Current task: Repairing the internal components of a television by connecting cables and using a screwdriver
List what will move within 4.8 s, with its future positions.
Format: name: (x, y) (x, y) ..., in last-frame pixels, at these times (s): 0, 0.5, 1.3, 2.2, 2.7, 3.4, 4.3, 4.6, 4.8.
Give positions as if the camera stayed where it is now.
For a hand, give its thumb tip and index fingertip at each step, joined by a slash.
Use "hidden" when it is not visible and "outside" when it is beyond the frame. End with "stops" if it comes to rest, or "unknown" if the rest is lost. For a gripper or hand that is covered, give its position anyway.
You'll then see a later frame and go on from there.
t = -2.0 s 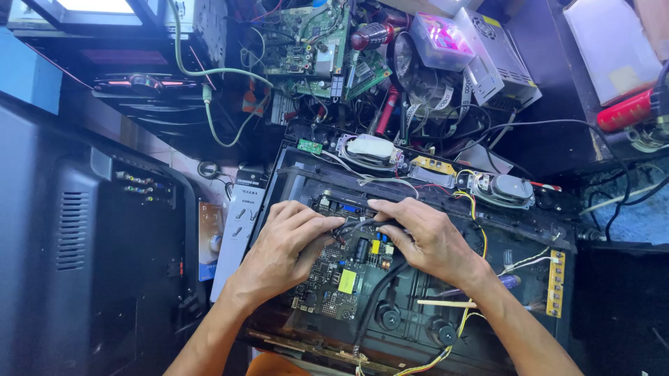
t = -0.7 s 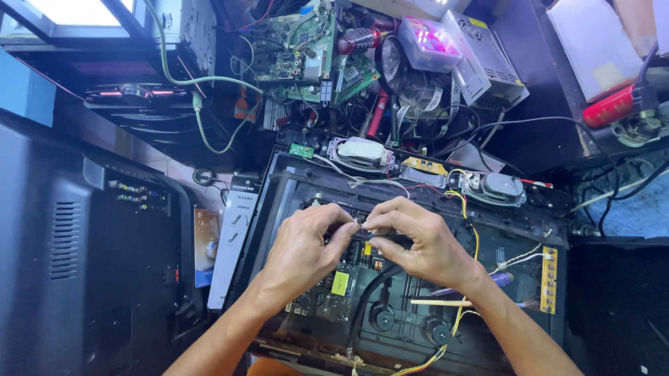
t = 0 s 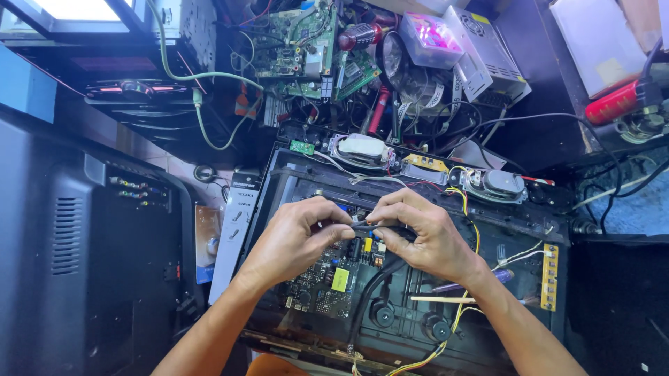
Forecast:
left hand: (351, 227)/(354, 227) (348, 219)/(345, 228) (364, 229)/(367, 227) (362, 235)/(361, 232) (371, 242)/(372, 230) (348, 236)/(362, 238) (341, 221)/(359, 221) (348, 221)/(364, 216) (353, 219)/(366, 216)
right hand: (377, 228)/(369, 220) (380, 236)/(370, 213) (376, 235)/(362, 205) (378, 231)/(368, 205) (378, 221)/(373, 233) (381, 218)/(376, 233) (381, 228)/(371, 217) (377, 225)/(367, 215) (372, 222)/(364, 213)

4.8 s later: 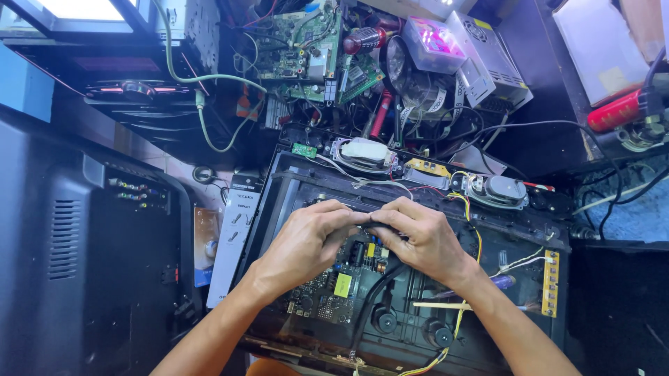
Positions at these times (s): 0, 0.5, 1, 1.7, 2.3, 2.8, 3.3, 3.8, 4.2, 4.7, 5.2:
left hand: (357, 225)/(369, 222) (335, 242)/(347, 221) (339, 236)/(348, 220) (331, 234)/(340, 223) (328, 230)/(340, 220) (331, 237)/(341, 226) (331, 238)/(342, 228) (329, 235)/(343, 224) stops
right hand: (375, 228)/(367, 218) (377, 222)/(372, 214) (377, 223)/(371, 216) (375, 224)/(368, 218) (378, 223)/(371, 215) (375, 225)/(370, 222) (375, 227)/(370, 224) (375, 223)/(369, 219) (376, 222)/(370, 220) (373, 225)/(372, 218) (353, 238)/(350, 214)

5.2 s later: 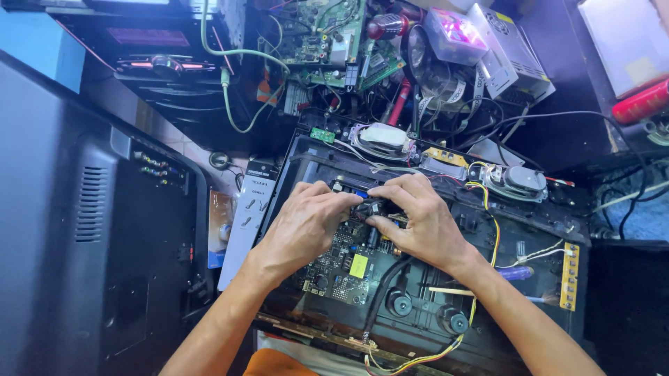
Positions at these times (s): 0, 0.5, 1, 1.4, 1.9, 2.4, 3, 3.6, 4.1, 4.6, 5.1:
left hand: (344, 212)/(359, 204) (343, 211)/(352, 211) (338, 213)/(349, 207) (343, 211)/(340, 203) (339, 213)/(340, 212) (337, 212)/(340, 212) (338, 212)/(341, 212) (339, 217)/(346, 210) (355, 226)/(352, 217) (350, 224)/(349, 215) (424, 251)/(425, 252)
right hand: (371, 217)/(369, 193) (365, 224)/(363, 189) (365, 221)/(363, 186) (365, 221)/(362, 187) (365, 220)/(361, 185) (364, 219)/(361, 186) (365, 218)/(363, 184) (367, 219)/(369, 188) (364, 221)/(369, 188) (393, 205)/(388, 177) (487, 190)/(469, 185)

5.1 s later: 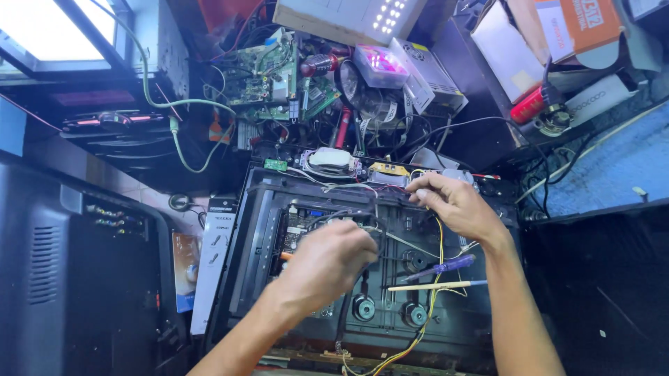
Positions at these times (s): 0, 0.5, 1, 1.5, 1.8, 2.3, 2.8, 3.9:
thin red and black speaker wire: (397, 189) (390, 185) (375, 181) (382, 183) stops
left hand: (372, 254)/(374, 256) (343, 156)/(346, 155) (328, 189)/(329, 190) (326, 182)/(331, 182) (342, 213)/(342, 204) (342, 207)/(344, 207) (338, 208)/(341, 208) (330, 205)/(335, 204)
right hand: (420, 193)/(406, 191) (418, 194)/(407, 189) (377, 213)/(371, 212) (377, 213)/(371, 211) (365, 217)/(360, 211) (366, 223)/(357, 219) (367, 214)/(360, 211) (366, 224)/(353, 225)

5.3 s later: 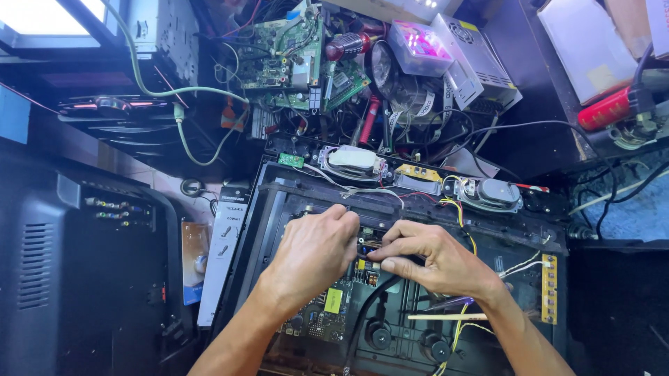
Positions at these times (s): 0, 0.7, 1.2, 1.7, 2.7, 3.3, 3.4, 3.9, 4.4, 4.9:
red-handled screwdriver: (350, 46) (350, 46) (350, 46) (350, 46) (353, 47) (299, 39) (285, 89) (334, 242) (347, 236) (358, 236)
left hand: (356, 240)/(346, 241) (348, 242)/(342, 241) (350, 242)/(340, 245) (348, 238)/(344, 238) (359, 62)/(333, 33) (281, 33)/(270, 12) (261, 80)/(251, 49) (345, 265)/(328, 210) (376, 253)/(349, 203) (386, 250)/(358, 200)
right hand: (383, 262)/(372, 261) (390, 274)/(384, 275) (385, 271)/(378, 258) (384, 241)/(377, 239) (390, 226)/(387, 227) (385, 238)/(379, 232) (379, 253)/(375, 241) (366, 292)/(365, 239) (365, 292)/(357, 243) (366, 292)/(364, 249)

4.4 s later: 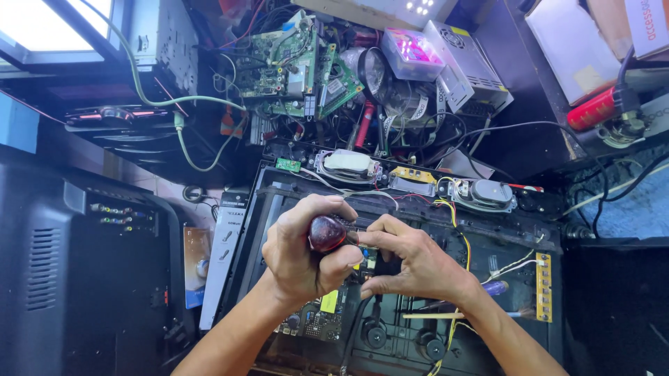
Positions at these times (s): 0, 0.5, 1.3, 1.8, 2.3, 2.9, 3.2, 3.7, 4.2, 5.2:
red-handled screwdriver: (333, 234) (343, 234) (380, 236) (389, 233) (384, 229) (379, 250) (376, 244) (378, 266) (380, 259) (366, 256)
left hand: (363, 252)/(338, 204) (373, 248)/(347, 201) (383, 242)/(417, 209) (396, 237)/(418, 204) (397, 249)/(400, 196) (407, 284)/(421, 212) (404, 277)/(398, 205) (383, 268)/(404, 217) (369, 263)/(403, 201) (373, 268)/(384, 200)
right hand: (360, 293)/(351, 245) (360, 292)/(359, 251) (361, 294)/(370, 255) (363, 294)/(356, 251) (374, 236)/(367, 230) (359, 285)/(352, 239) (354, 294)/(349, 219) (362, 248)/(348, 235) (362, 256)/(362, 246) (374, 246)/(357, 229)

